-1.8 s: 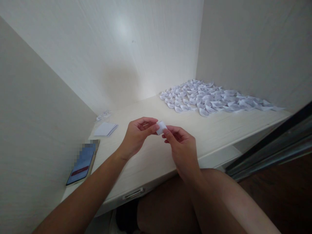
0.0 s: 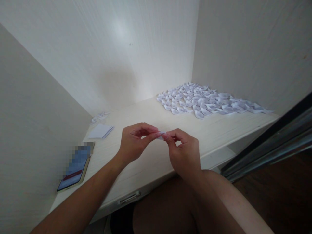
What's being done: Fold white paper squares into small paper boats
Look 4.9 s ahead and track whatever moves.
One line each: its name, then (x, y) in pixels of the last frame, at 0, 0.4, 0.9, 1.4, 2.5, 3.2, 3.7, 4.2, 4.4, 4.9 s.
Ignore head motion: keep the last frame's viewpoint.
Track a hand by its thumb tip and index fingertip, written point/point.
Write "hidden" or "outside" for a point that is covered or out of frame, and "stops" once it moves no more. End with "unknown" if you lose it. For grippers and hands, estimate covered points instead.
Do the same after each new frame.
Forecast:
left hand: (161, 134)/(157, 131) (160, 133)/(156, 130) (159, 131)/(157, 126) (160, 132)/(159, 133) (166, 146)/(168, 138) (165, 143)/(163, 131) (164, 139)/(163, 132) (164, 141)/(164, 136) (165, 141)/(166, 138) (164, 136)/(162, 134)
right hand: (162, 132)/(160, 137) (162, 132)/(161, 140) (162, 133)/(159, 137) (160, 134)/(158, 139) (169, 132)/(169, 133) (167, 137)/(167, 130) (169, 136)/(168, 133) (165, 138)/(164, 140) (167, 135)/(165, 139) (164, 133)/(168, 131)

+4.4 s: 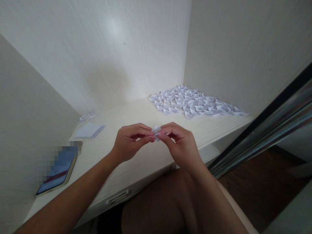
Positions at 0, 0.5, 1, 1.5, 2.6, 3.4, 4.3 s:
small folded white paper: (156, 132) (156, 132) (154, 129) (154, 130) (153, 138) (137, 121) (138, 121)
left hand: (155, 138)/(156, 136) (155, 134)/(153, 132) (153, 132)/(151, 130) (153, 132)/(152, 131) (157, 136)/(152, 134) (140, 124)/(138, 117) (140, 122)/(139, 120)
right hand: (158, 132)/(156, 136) (155, 131)/(159, 129) (156, 130)/(157, 130) (155, 130)/(155, 130) (154, 133)/(160, 134) (139, 122)/(137, 120) (139, 121)/(140, 122)

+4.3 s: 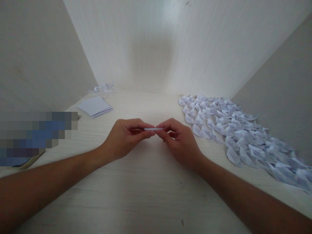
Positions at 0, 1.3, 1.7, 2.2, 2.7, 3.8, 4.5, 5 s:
small folded white paper: (154, 129) (153, 139) (155, 134) (157, 130) (156, 125) (157, 128) (157, 135) (157, 138)
left hand: (156, 133)/(156, 129) (159, 135)/(155, 136) (156, 130)/(152, 130) (155, 127)/(155, 131) (154, 126)/(156, 122) (154, 127)/(155, 127) (154, 137)/(152, 134) (157, 140)/(153, 139)
right hand: (155, 130)/(155, 131) (154, 133)/(156, 141) (155, 136)/(152, 129) (155, 130)/(157, 125) (159, 124)/(162, 124) (162, 127)/(163, 121) (160, 138)/(161, 129) (157, 141)/(158, 135)

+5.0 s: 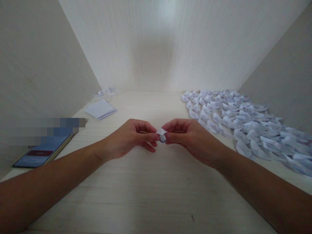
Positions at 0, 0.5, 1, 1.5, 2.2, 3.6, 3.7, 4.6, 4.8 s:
small folded white paper: (161, 135) (162, 135) (161, 139) (160, 141) (158, 142) (164, 137) (164, 139) (157, 131) (157, 131)
left hand: (161, 137)/(157, 136) (163, 136)/(157, 135) (168, 139)/(159, 141) (159, 140)/(150, 153) (159, 140)/(154, 154) (162, 143)/(163, 126) (162, 143)/(165, 135) (159, 133)/(157, 131) (160, 134)/(157, 129)
right hand: (161, 137)/(162, 131) (160, 136)/(162, 132) (162, 138)/(160, 136) (161, 140)/(159, 140) (162, 142)/(158, 147) (164, 136)/(166, 133) (163, 136)/(168, 133) (168, 131)/(162, 136) (169, 130)/(162, 135)

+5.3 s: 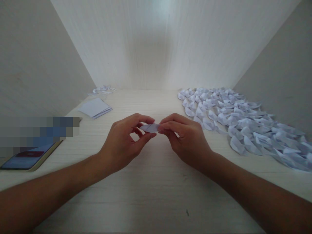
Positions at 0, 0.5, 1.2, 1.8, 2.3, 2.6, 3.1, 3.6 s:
small folded white paper: (152, 128) (152, 129) (154, 130) (156, 130) (155, 131) (156, 122) (180, 117) hidden
left hand: (155, 132)/(154, 124) (155, 131)/(157, 128) (155, 132)/(161, 132) (154, 132)/(159, 134) (153, 133)/(159, 135) (153, 131)/(155, 114) (155, 137)/(160, 126) (156, 139)/(161, 135)
right hand: (162, 127)/(157, 133) (159, 129)/(159, 132) (160, 129)/(160, 132) (160, 130)/(159, 134) (159, 132)/(157, 137) (164, 125)/(161, 126) (182, 118)/(183, 123) (186, 119)/(189, 124)

